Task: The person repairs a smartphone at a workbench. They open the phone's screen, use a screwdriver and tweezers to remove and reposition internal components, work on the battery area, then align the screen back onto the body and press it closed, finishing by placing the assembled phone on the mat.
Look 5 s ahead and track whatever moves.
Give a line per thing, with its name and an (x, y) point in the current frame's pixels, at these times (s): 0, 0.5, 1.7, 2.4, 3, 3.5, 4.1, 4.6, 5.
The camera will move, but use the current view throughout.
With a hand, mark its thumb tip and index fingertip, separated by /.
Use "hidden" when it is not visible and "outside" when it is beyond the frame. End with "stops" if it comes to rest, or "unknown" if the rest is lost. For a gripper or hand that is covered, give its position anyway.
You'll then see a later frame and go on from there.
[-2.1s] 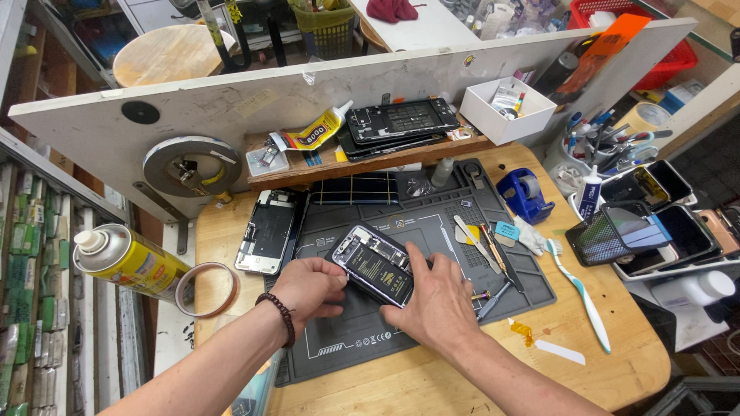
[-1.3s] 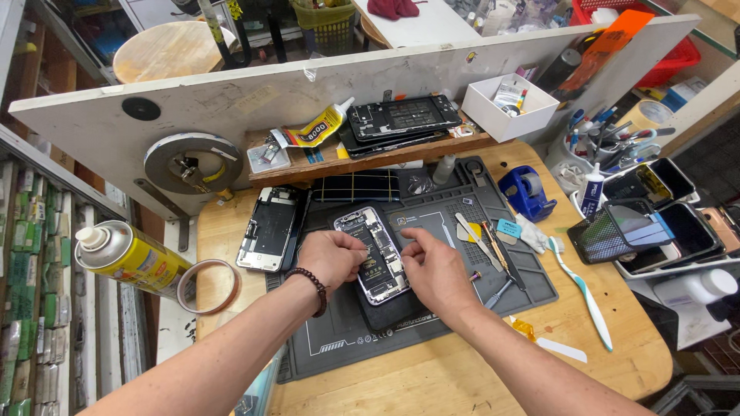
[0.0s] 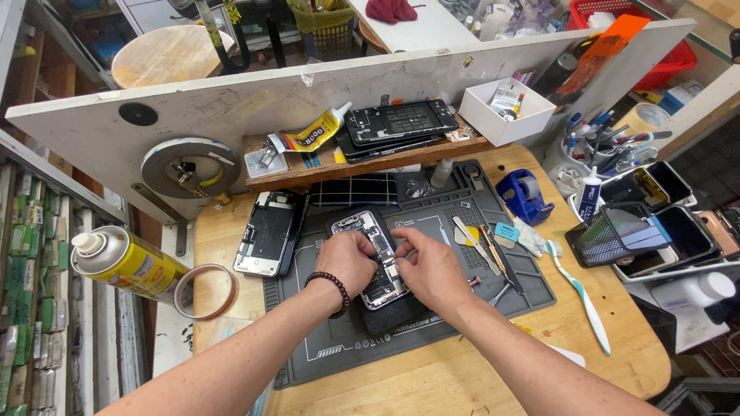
left hand: (372, 267)/(371, 256) (373, 266)/(374, 260) (370, 265)/(368, 261) (373, 255)/(369, 257) (375, 254)/(374, 250) (381, 278)/(384, 264) (379, 280)/(381, 261) stops
right hand: (400, 261)/(393, 235) (396, 263)/(386, 236) (396, 263)/(381, 242) (395, 251)/(391, 239) (397, 250)/(394, 233) (399, 242)/(395, 228) (396, 257)/(374, 241) (392, 256)/(378, 242) (398, 259)/(392, 251)

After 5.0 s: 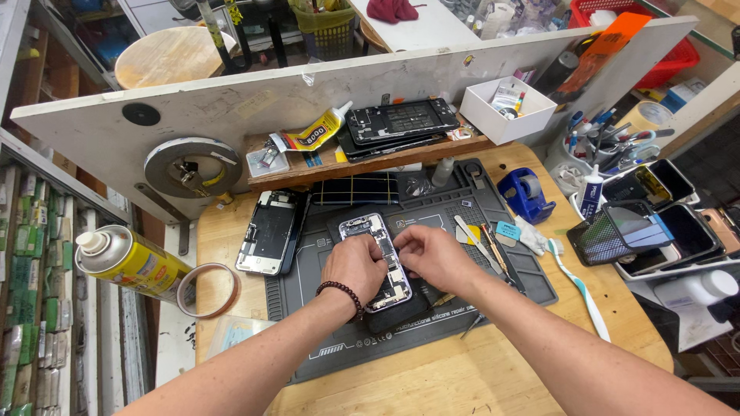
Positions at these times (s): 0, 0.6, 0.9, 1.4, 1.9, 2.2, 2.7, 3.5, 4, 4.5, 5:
right hand: (399, 258)/(393, 250) (398, 264)/(398, 255) (395, 259)/(398, 256) (397, 264)/(396, 256) (397, 272)/(396, 257) (391, 268)/(396, 256) (393, 267)/(395, 257) (391, 263)/(398, 257) (392, 264)/(402, 254) (398, 266)/(398, 256) (398, 276)/(395, 266)

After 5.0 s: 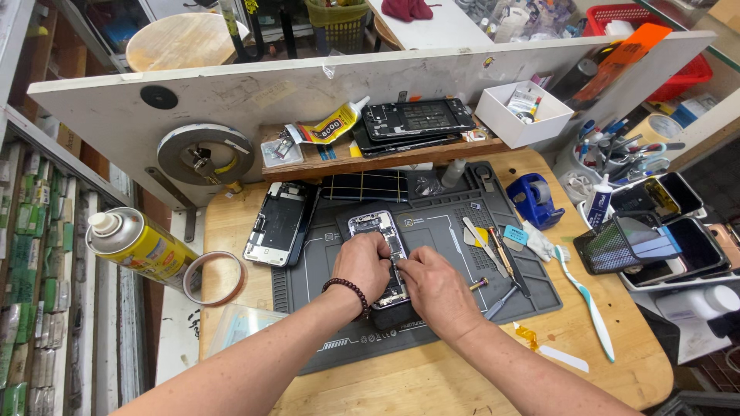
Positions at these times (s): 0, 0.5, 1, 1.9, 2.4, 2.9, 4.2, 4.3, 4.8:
open smartphone body with battery: (392, 259) (392, 258) (392, 261) (385, 249) (394, 281) (396, 266) (396, 246) (399, 244) (399, 251)
black rectangular support pad: (395, 317) (395, 317) (395, 317) (358, 276) (366, 311) (387, 300) (394, 273) (395, 273) (393, 284)
left hand: (385, 262)/(384, 256) (385, 262)/(385, 256) (385, 260)/(384, 256) (361, 223)/(339, 207) (348, 292)/(328, 279) (356, 294)/(329, 283) (367, 277)/(351, 210) (371, 280)/(356, 215) (368, 292)/(352, 241)
right hand: (403, 274)/(400, 264) (405, 277)/(402, 265) (406, 281)/(400, 265) (371, 319)/(389, 236) (431, 333)/(381, 258) (446, 307)/(394, 243) (437, 279)/(395, 214) (436, 280)/(395, 215) (433, 287)/(393, 224)

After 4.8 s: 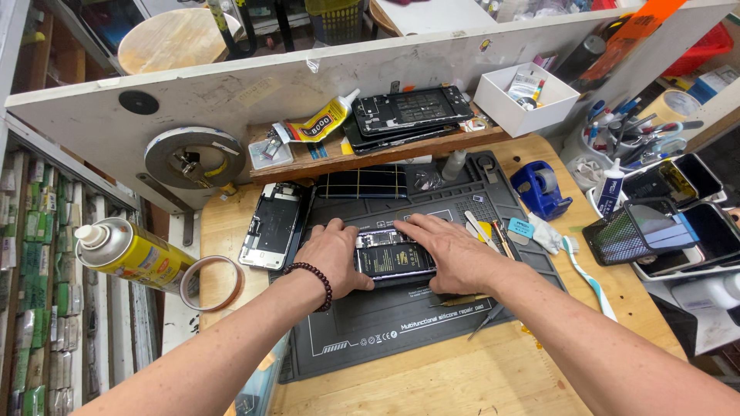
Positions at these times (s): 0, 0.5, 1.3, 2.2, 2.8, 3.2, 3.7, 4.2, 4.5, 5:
open smartphone body with battery: (392, 255) (393, 255) (399, 256) (393, 258) (390, 261) (390, 261) (384, 263) stops
smartphone screen assembly: (272, 225) (272, 225) (272, 225) (271, 228) (359, 267) (388, 220) (394, 216) (399, 224) stops
left hand: (370, 291)/(353, 238) (372, 291)/(356, 238) (370, 292)/(348, 221) (278, 236)/(254, 215) (363, 273)/(363, 263) (365, 229)/(351, 186) (376, 221)/(380, 213) (377, 229)/(383, 222) stops
right hand: (437, 283)/(393, 220) (422, 290)/(404, 214) (415, 288)/(399, 218) (419, 289)/(402, 219) (367, 261)/(362, 261) (414, 222)/(403, 211) (420, 235)/(417, 224) (420, 262)/(404, 244) stops

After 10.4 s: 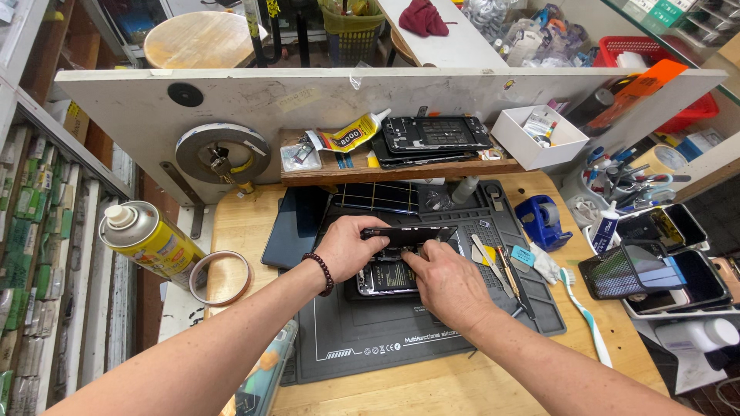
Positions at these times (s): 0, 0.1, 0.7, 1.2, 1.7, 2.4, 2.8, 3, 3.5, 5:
left hand: (385, 241)/(391, 234) (385, 241)/(390, 234) (384, 240)/(390, 233) (382, 246)/(389, 235) (380, 244)/(388, 234) (385, 258)/(387, 236) (378, 259)/(380, 204) (379, 258)/(373, 201) (380, 262)/(375, 215) (381, 257)/(377, 228)
right hand: (418, 276)/(406, 256) (418, 276)/(406, 256) (423, 274)/(406, 255) (415, 270)/(406, 259) (418, 274)/(406, 254) (414, 270)/(407, 256) (406, 281)/(402, 270) (397, 285)/(392, 270) (399, 281)/(395, 268) (400, 279)/(396, 262)

